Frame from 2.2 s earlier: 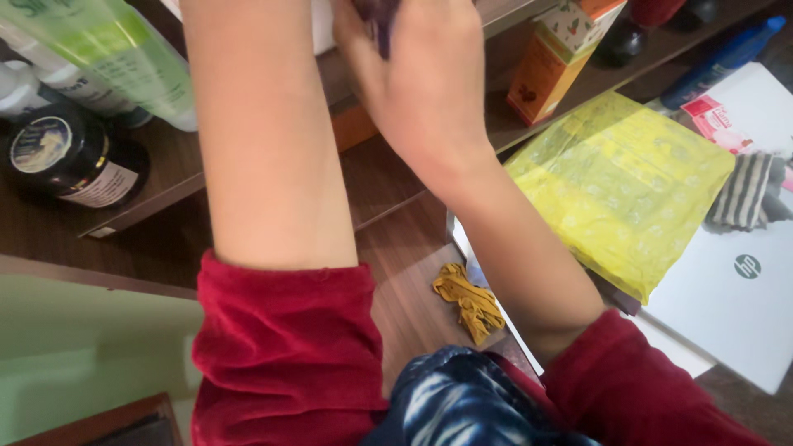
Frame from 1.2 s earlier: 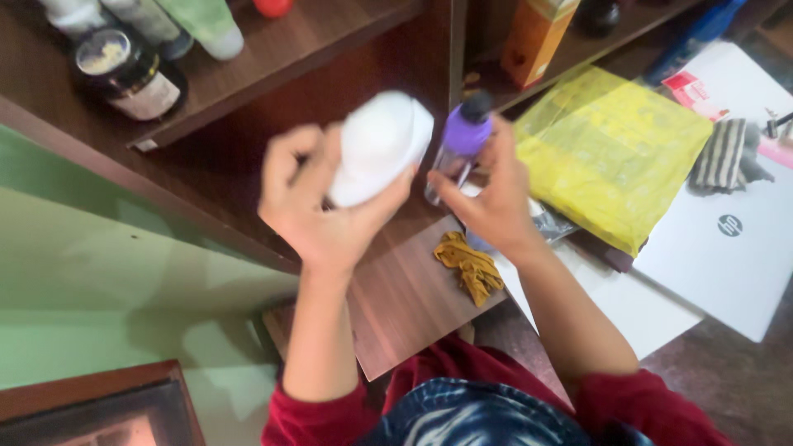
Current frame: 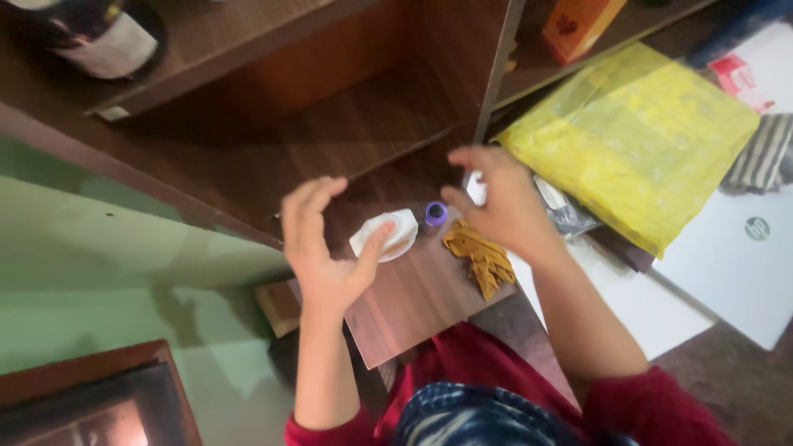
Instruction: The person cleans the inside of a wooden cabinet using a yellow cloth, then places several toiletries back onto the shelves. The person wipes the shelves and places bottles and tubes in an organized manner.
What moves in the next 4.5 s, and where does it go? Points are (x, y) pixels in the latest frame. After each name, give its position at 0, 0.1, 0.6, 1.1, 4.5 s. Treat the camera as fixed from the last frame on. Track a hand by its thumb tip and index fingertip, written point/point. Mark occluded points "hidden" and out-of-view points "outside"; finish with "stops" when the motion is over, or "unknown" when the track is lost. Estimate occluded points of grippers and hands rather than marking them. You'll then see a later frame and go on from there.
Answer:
green tube: hidden hidden outside outside (412, 272)
white tube with red cap: hidden hidden hidden outside (454, 259)
black jar: (93, 35) (93, 35) (93, 35) (93, 35) (131, 63)
left hand: (385, 220)/(338, 182) (354, 168)/(300, 140) outside outside outside
right hand: (449, 196)/(456, 158) (430, 149)/(443, 105) unknown

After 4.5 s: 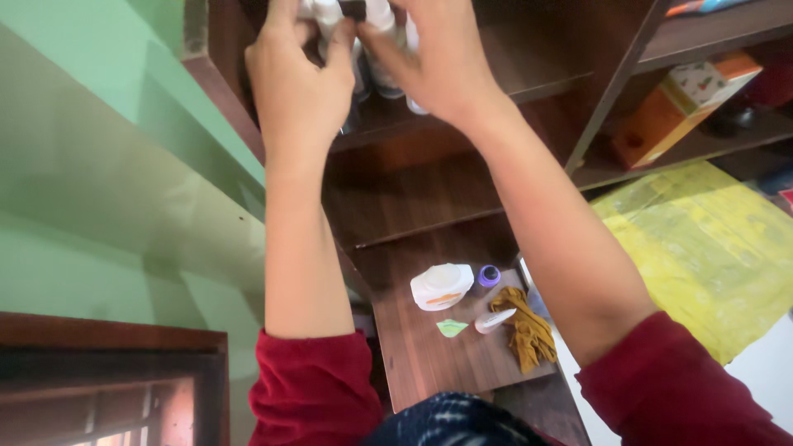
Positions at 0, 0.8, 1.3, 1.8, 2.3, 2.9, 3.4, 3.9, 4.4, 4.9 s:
white pump bottle: (332, 31) (399, 348) (434, 352) (447, 322) (451, 308) (448, 333) stops
white pump bottle: (383, 50) (462, 286) (489, 405) (474, 331) (474, 317) (473, 347) stops
slim white bottle: (415, 68) (494, 269) (479, 340) (471, 336) (470, 329) (473, 362) stops
black jar: (348, 114) (364, 275) (400, 339) (417, 333) (421, 334) (420, 340) (421, 354) (422, 373) stops
mustard yellow cloth: (527, 330) (527, 330) (527, 330) (527, 330) (527, 330) (527, 330) (561, 339) (740, 287) (541, 20) (470, 36)
left hand: (342, 14)/outside (389, 249)/(373, 218) (414, 329)/(407, 313) (428, 323)/(421, 310) (431, 322)/(414, 297) (432, 342)/(408, 332) (442, 335)/(417, 335) (443, 185)/(421, 160) (408, 101)/(395, 69) (407, 100)/(389, 68)
right hand: (361, 32)/outside (440, 224)/(448, 192) (435, 335)/(437, 321) (444, 335)/(441, 329) (441, 332)/(451, 323) (491, 348)/(504, 340) (552, 344)/(559, 311) (671, 250)/(732, 246) (521, 38)/(541, 24) (466, 89)/(451, 56)

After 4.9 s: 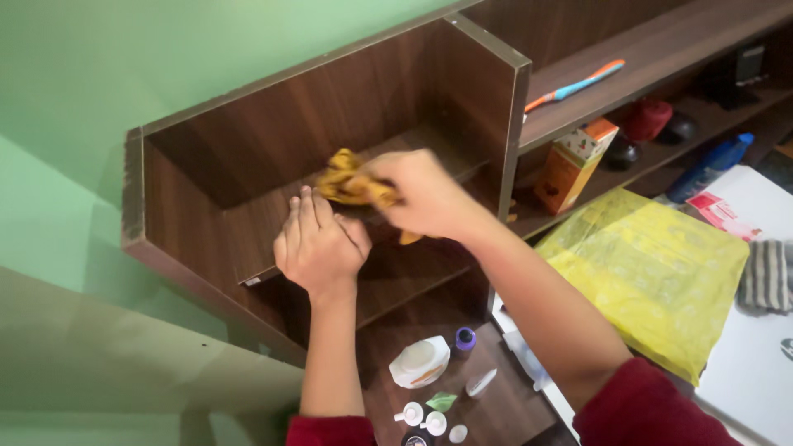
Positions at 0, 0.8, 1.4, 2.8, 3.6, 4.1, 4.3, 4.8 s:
mustard yellow cloth: (356, 183) (306, 177) (407, 131) (412, 136) (409, 126) (402, 168) (298, 185) (243, 231)
left hand: (334, 211)/(312, 188) (330, 209)/(285, 183) (321, 221)/(300, 191) (328, 220)/(332, 206) (328, 220)/(329, 206) (324, 224)/(324, 208) (280, 255)/(269, 233) (216, 265)/(179, 248)
right hand: (380, 193)/(360, 170) (317, 202)/(287, 178) (409, 149)/(400, 133) (411, 153)/(420, 131) (425, 127)/(428, 119) (391, 191)/(396, 182) (306, 195)/(311, 184) (239, 248)/(217, 214)

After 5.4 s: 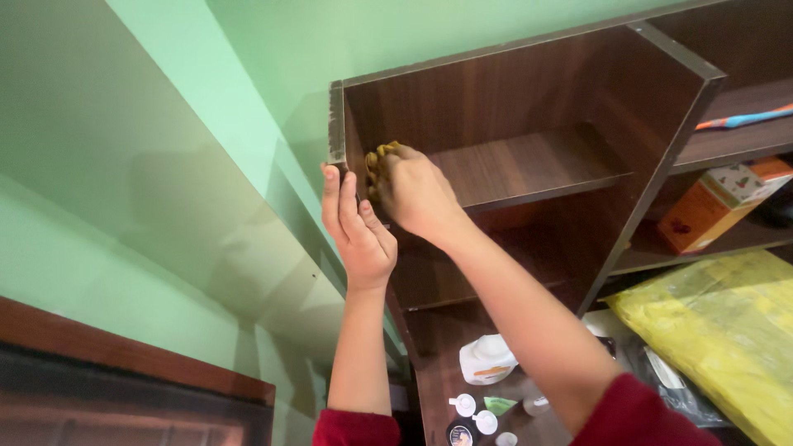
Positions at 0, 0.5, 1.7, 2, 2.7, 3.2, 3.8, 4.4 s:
mustard yellow cloth: (382, 167) (435, 241) (552, 19) (592, 61) (470, 148) (565, 115) (558, 111) (571, 128)
left hand: (362, 199)/(348, 174) (362, 202)/(345, 177) (453, 128)/(430, 77) (464, 131)/(432, 67) (445, 131)/(434, 68) (490, 138)/(483, 143) (485, 137)/(479, 145) (475, 136)/(469, 146)
right hand: (382, 173)/(382, 156) (422, 218)/(405, 202) (580, 15)/(583, 13) (582, 89)/(597, 89) (484, 172)/(489, 167) (573, 134)/(584, 129) (583, 135)/(578, 110) (591, 156)/(589, 124)

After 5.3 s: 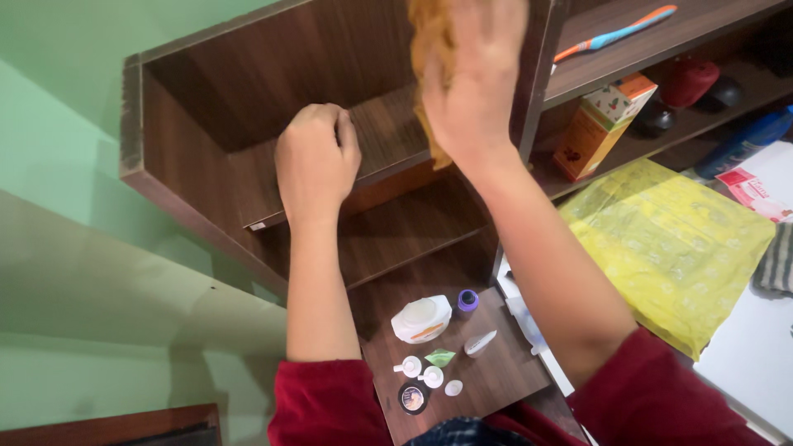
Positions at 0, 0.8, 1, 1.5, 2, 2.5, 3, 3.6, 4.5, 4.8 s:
mustard yellow cloth: (430, 56) (311, 126) (271, 149) (441, 111) (261, 154) (251, 196) (239, 148) (418, 87) (375, 150) (446, 119)
left hand: (341, 111)/(341, 119) (326, 215)/(278, 180) (322, 211)/(277, 183) (323, 213)/(292, 183) (328, 244)/(288, 211) (300, 269)/(273, 246) (305, 261)/(269, 239) (335, 167)/(320, 148) (339, 169)/(332, 148) (337, 170)/(332, 149)
right hand: (438, 43)/outside (310, 163)/(299, 127) (299, 193)/(271, 165) (443, 146)/(439, 104) (283, 181)/(260, 153) (282, 218)/(257, 213) (257, 184)/(234, 171) (427, 100)/(413, 86) (385, 189)/(378, 161) (447, 153)/(443, 127)

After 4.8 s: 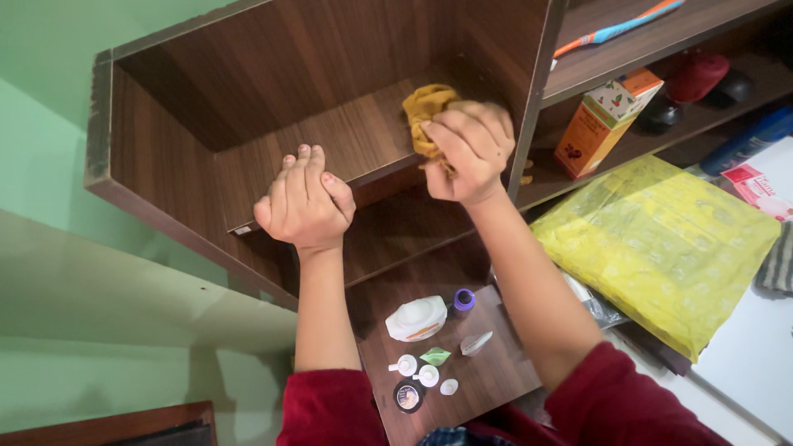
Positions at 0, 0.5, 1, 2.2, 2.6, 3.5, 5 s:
mustard yellow cloth: (429, 118) (421, 57) (289, 132) (473, 50) (491, 56) outside (490, 190)
left hand: (318, 169)/(314, 147) (314, 173)/(309, 151) (302, 224)/(306, 198) (404, 135)/(385, 115) (440, 118)/(419, 92) (432, 124)/(412, 98) (427, 173)/(423, 137)
right hand: (430, 153)/(426, 125) (422, 85)/(440, 50) (300, 151)/(306, 150) (466, 106)/(464, 68) (470, 111)/(482, 89) outside (504, 203)/(491, 191)

